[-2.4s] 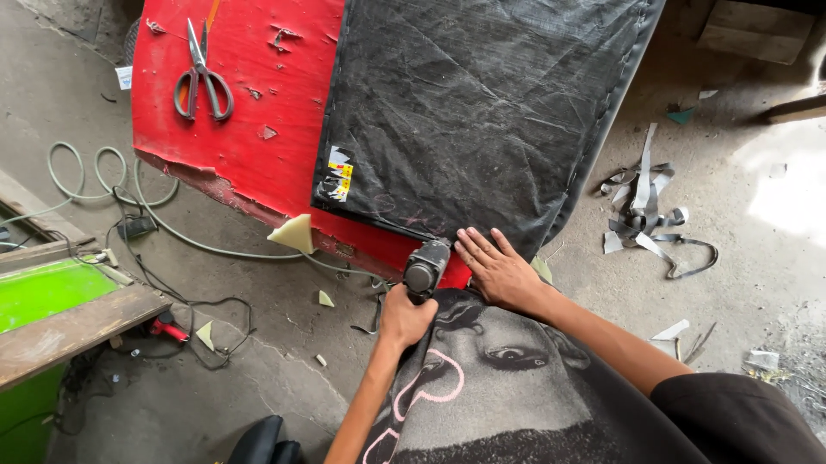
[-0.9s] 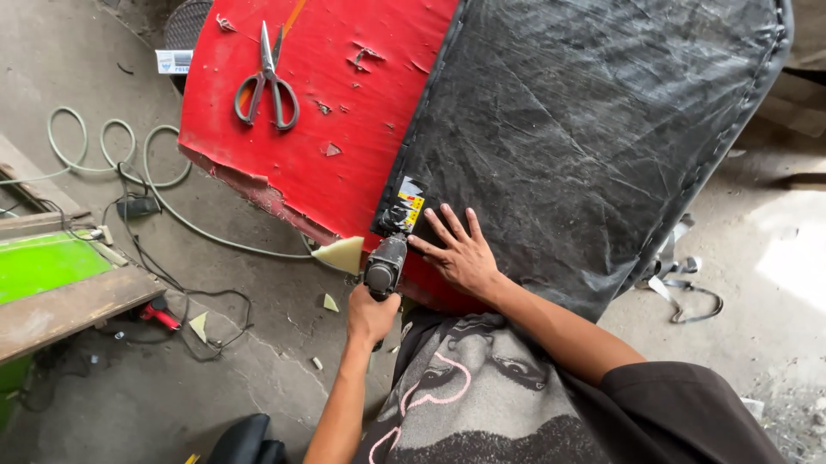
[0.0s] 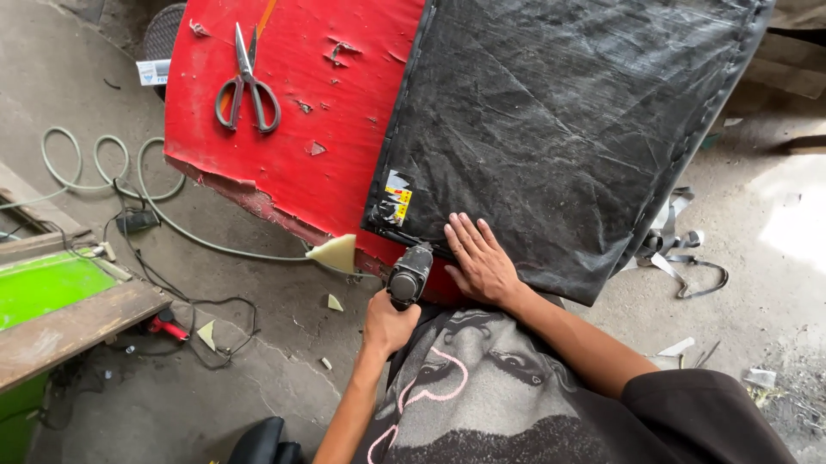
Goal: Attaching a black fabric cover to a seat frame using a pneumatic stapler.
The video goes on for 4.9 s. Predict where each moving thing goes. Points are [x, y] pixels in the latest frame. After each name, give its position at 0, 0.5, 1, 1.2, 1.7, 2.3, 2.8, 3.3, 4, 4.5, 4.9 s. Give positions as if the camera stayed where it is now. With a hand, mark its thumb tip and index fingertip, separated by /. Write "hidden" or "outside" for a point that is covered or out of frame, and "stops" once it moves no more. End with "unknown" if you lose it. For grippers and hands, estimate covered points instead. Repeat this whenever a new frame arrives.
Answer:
pneumatic stapler: [408, 277] [330, 268] [339, 220] [342, 216] [335, 222] [328, 235] [341, 246] [328, 239] [321, 198] stops
black upholstered seat cushion: [561, 129] [561, 129] [561, 129] [561, 129] [561, 129] [561, 129] [561, 129] [561, 129] [539, 123] [548, 129] [542, 138]
left hand: [409, 308]/[402, 308] [325, 294]/[318, 293] [314, 237]/[322, 230] [322, 231]/[327, 226] [315, 238]/[313, 236] [308, 263]/[312, 264] [326, 278]/[323, 286] [319, 275]/[314, 284] [451, 255]/[459, 245] [556, 297]/[562, 286] [569, 292]/[571, 275]
right hand: [445, 268]/[444, 227] [377, 200]/[381, 173] [378, 201]/[391, 174] [380, 203]/[393, 174] [378, 204]/[396, 173] [378, 215]/[389, 184] [410, 257]/[418, 228] [532, 297]/[574, 301] [584, 300]/[588, 289] [592, 292]/[587, 284] [590, 287]/[588, 278]

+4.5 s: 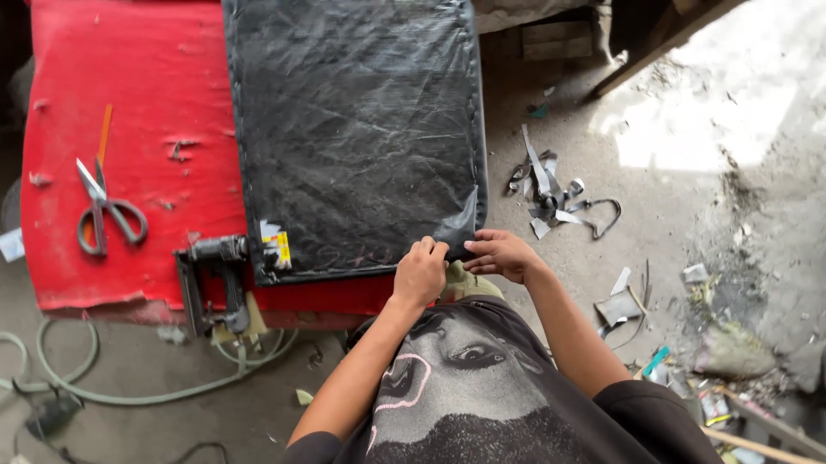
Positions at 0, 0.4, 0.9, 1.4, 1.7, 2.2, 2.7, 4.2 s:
black upholstered seat cushion: [359, 135] [361, 146] [369, 142] [376, 133] [373, 122] [373, 119] [392, 118] [364, 107]
left hand: [443, 265]/[442, 253] [450, 255]/[442, 240] [451, 253]/[454, 252] [441, 258]/[444, 254] [442, 256]/[443, 258] [451, 258]/[454, 254] [450, 244]/[444, 237] [456, 243]/[450, 238]
right hand: [467, 246]/[464, 243] [469, 245]/[464, 239] [469, 235]/[476, 234] [469, 236]/[475, 232] [459, 244]/[469, 236] [467, 240]/[480, 238] [467, 242]/[471, 244] [453, 221]/[457, 223]

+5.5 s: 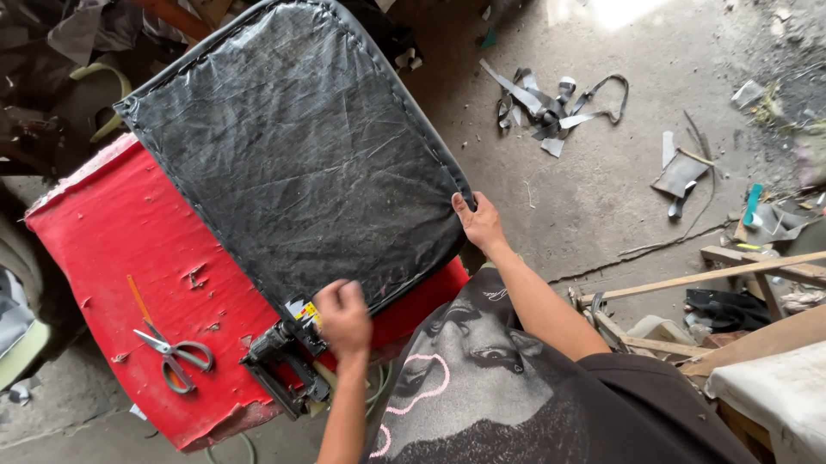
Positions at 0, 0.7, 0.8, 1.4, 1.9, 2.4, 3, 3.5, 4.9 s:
pneumatic stapler: [283, 365] [263, 380] [279, 345] [446, 190] [455, 206] [459, 206] [460, 216] [467, 226] [412, 325]
black upholstered seat cushion: [307, 161] [318, 171] [319, 171] [354, 164] [361, 166] [375, 165] [373, 159] [374, 163] [329, 169]
left hand: [353, 285]/[347, 284] [278, 376]/[282, 392] [301, 359]/[297, 368] [431, 218]/[424, 219] [439, 228]/[429, 232] [441, 227]/[433, 229] [446, 225]/[439, 221] [452, 231]/[444, 235] [441, 339]/[432, 346]
right hand: [454, 191]/[462, 201] [460, 193]/[461, 188] [461, 196]/[466, 188] [463, 197]/[470, 190] [462, 205]/[469, 191] [468, 221]/[482, 197] [470, 220]/[482, 196] [464, 231]/[481, 198] [458, 231]/[457, 218]

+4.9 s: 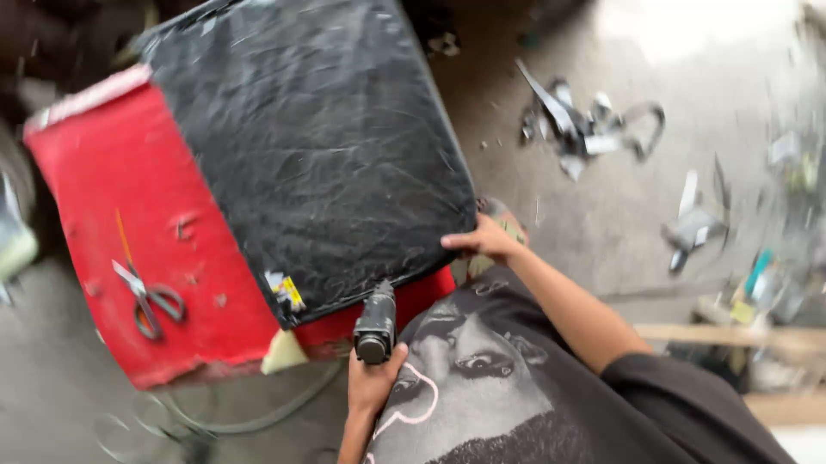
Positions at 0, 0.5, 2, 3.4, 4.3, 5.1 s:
pneumatic stapler: [376, 325] [428, 310] [456, 274] [208, 353] [205, 335] [205, 335]
black upholstered seat cushion: [325, 148] [341, 168] [346, 157] [316, 165] [317, 156] [325, 158]
left hand: [401, 346]/[391, 349] [457, 328]/[461, 342] [484, 291]/[486, 298] [236, 335]/[206, 340] [278, 316]/[277, 324] [290, 387]/[310, 364]
right hand: [443, 242]/[447, 226] [440, 256]/[458, 243] [466, 241]/[470, 240] [431, 163]/[448, 170] outside outside

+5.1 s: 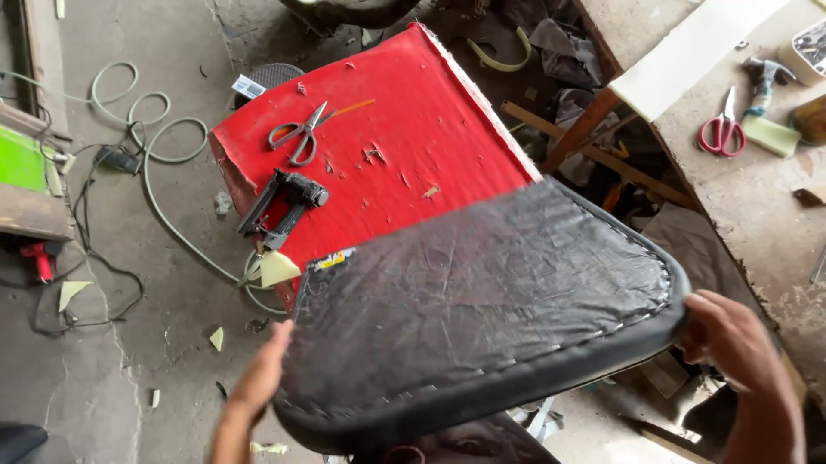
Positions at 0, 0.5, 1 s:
black upholstered seat cushion: [484, 316] [441, 227] [419, 188]
left hand: [277, 325]/[291, 322] [204, 192]/[248, 184] [242, 108]/[251, 110]
right hand: [690, 298]/[681, 335] [677, 129]/[654, 122] [450, 122]/[469, 60]

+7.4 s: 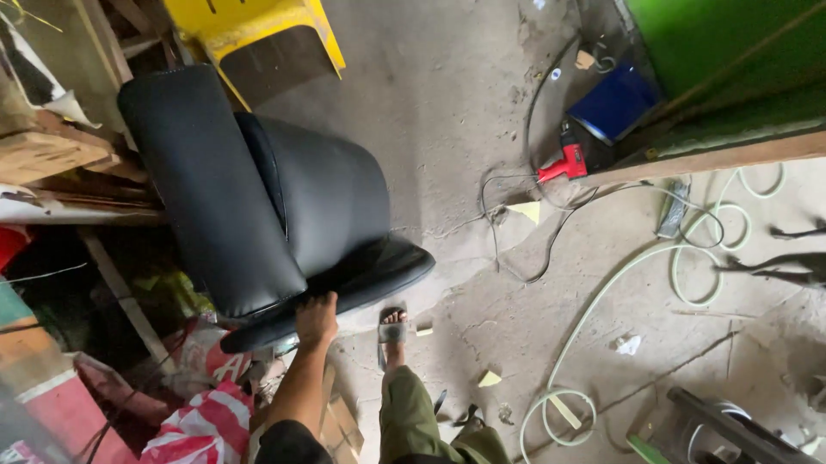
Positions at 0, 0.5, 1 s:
black upholstered seat cushion: [338, 296] [337, 281] [404, 341]
left hand: [330, 309]/[332, 299] [333, 307]/[302, 293] [460, 391]/[453, 380]

